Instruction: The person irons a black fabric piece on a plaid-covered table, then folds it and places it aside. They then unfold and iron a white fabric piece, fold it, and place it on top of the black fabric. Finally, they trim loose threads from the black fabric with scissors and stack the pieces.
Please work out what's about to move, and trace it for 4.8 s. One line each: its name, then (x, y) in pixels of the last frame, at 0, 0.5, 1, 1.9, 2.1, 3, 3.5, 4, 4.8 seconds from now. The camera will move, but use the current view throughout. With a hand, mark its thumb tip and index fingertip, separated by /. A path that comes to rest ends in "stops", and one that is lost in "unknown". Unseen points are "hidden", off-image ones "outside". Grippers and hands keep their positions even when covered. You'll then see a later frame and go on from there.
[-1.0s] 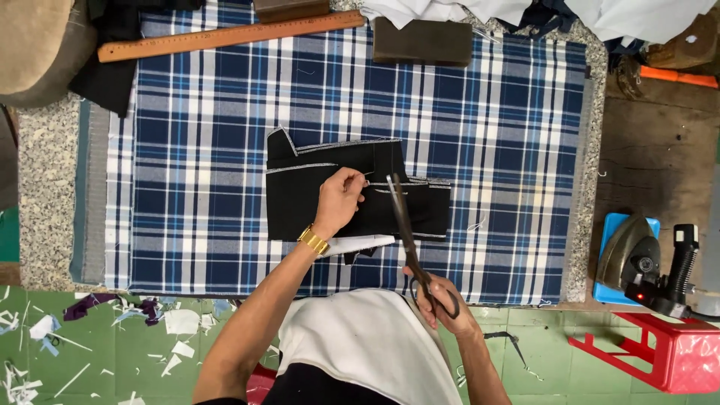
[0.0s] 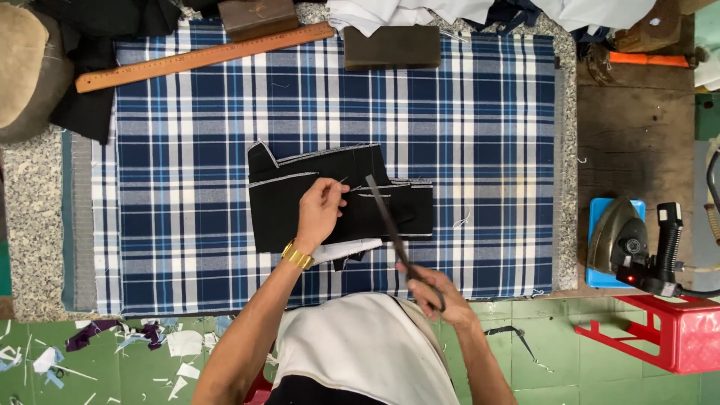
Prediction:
large metal tailor scissors: (401, 247) (514, 161) stops
black fabric piece with white lining: (338, 206) (338, 206) (338, 206) (368, 194) (366, 195) (384, 218) (389, 178) outside outside
left hand: (336, 186)/(341, 189) (175, 215)/(185, 217) (210, 224)/(222, 232) (379, 234)/(373, 218) (329, 213)/(306, 204) (403, 270)/(406, 241) (269, 183)/(262, 174) (269, 181)/(262, 172) (270, 187)/(261, 174)
right hand: (410, 282)/(399, 269) (504, 197)/(520, 180) (448, 237)/(453, 232) (429, 206)/(436, 204) (428, 206)/(433, 204) (409, 232)/(387, 230) (399, 191)/(394, 182) outside (452, 184)/(395, 197)

